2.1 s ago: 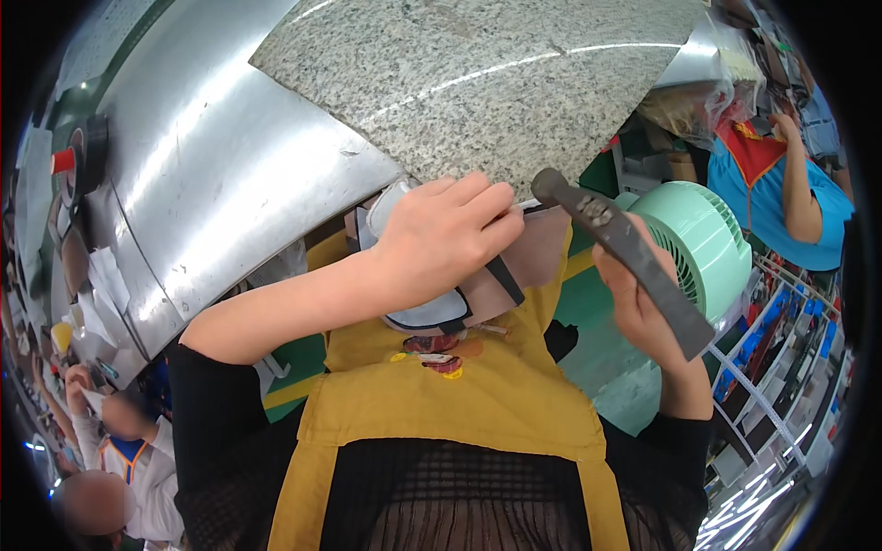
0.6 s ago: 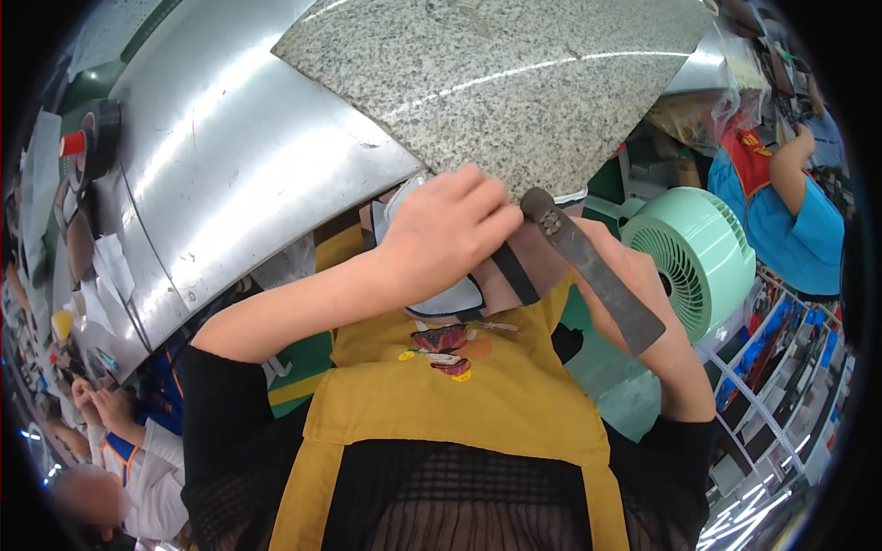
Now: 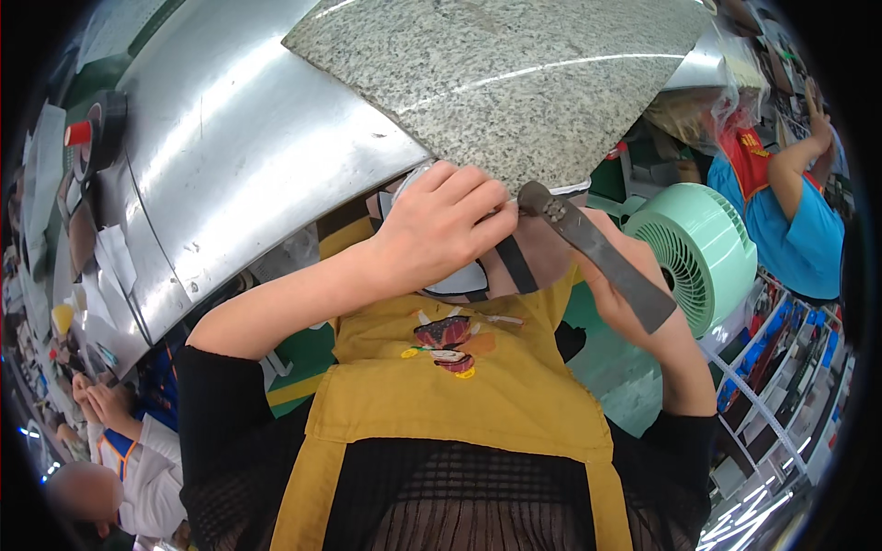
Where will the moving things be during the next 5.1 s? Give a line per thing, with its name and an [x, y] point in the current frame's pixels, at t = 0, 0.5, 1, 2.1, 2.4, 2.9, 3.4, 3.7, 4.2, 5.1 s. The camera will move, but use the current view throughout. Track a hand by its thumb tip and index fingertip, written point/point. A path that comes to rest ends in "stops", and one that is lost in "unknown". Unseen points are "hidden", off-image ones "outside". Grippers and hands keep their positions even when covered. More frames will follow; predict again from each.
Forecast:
metal hammer with wooden handle: [593, 248] [589, 248] [597, 243] [632, 161] [577, 79] [588, 159] stops
brown shoe upper with black trim: [489, 259] [492, 258] [494, 253] [492, 210] [482, 224] [303, 47] [367, 84] [391, 46] [402, 55] hidden
left hand: [476, 232]/[506, 209] [483, 224]/[497, 209] [482, 221]/[493, 211] [458, 234]/[485, 201] [450, 273]/[469, 251] [78, 232]/[96, 183] [168, 153]/[202, 116] [154, 106]/[202, 63] [183, 67]/[220, 22] [83, 253]/[75, 270]
right hand: [584, 259]/[568, 211] [569, 272]/[560, 215] [571, 269]/[561, 217] [608, 180]/[580, 165] [573, 86]/[583, 62] [551, 94]/[515, 53] [458, 65]/[436, 68] outside outside [492, 13]/outside

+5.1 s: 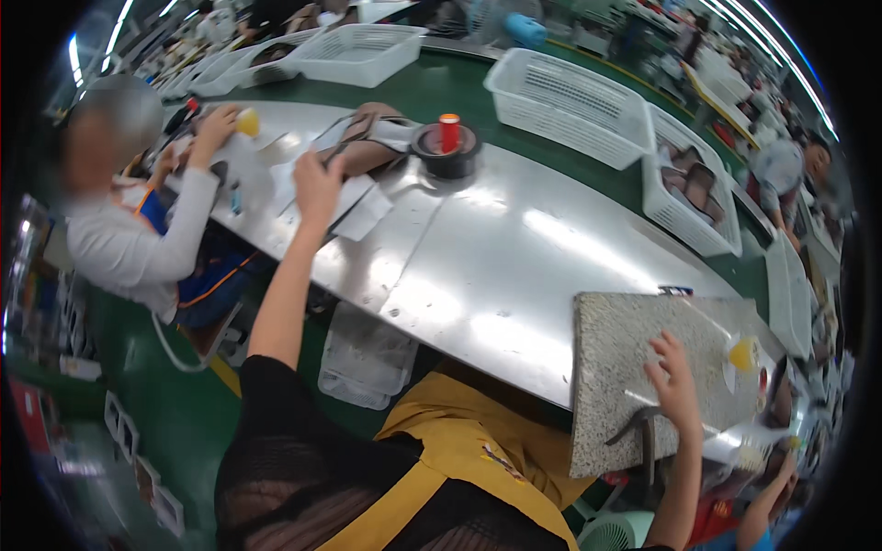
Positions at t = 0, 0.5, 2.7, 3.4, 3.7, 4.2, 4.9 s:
brown shoe upper with black trim: [365, 141] [345, 137] [590, 373] [599, 369] [606, 374] stops
yellow glue bottle: [743, 355] [743, 355] [783, 365] [681, 383] [674, 331] [664, 398] [694, 358]
left hand: [339, 161]/[316, 151] [296, 133]/[301, 133] [701, 363]/[712, 371] [619, 380]/[631, 356] stops
right hand: [649, 365]/[654, 341] [634, 435]/[645, 410] [801, 362]/[788, 355] [664, 387]/[700, 360] [661, 336]/[691, 307] [652, 405]/[678, 368] [679, 364]/[705, 333]

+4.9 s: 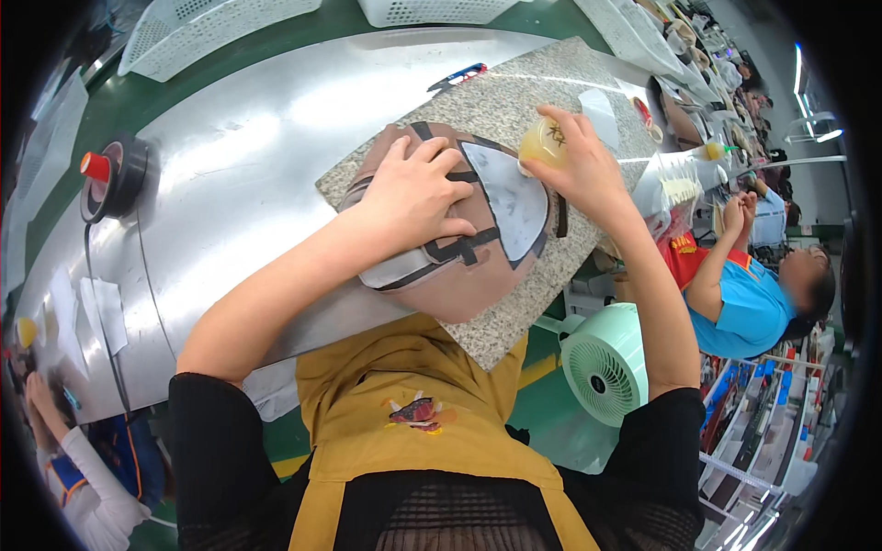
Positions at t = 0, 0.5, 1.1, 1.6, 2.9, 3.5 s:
yellow glue bottle: [544, 145] [559, 197] [547, 236] [547, 225] [522, 139] [634, 115]
right hand: [528, 162]/[539, 108] [538, 214]/[554, 146] [537, 244]/[537, 177] [540, 234]/[544, 174] [503, 152]/[526, 99] [618, 108]/[650, 95]

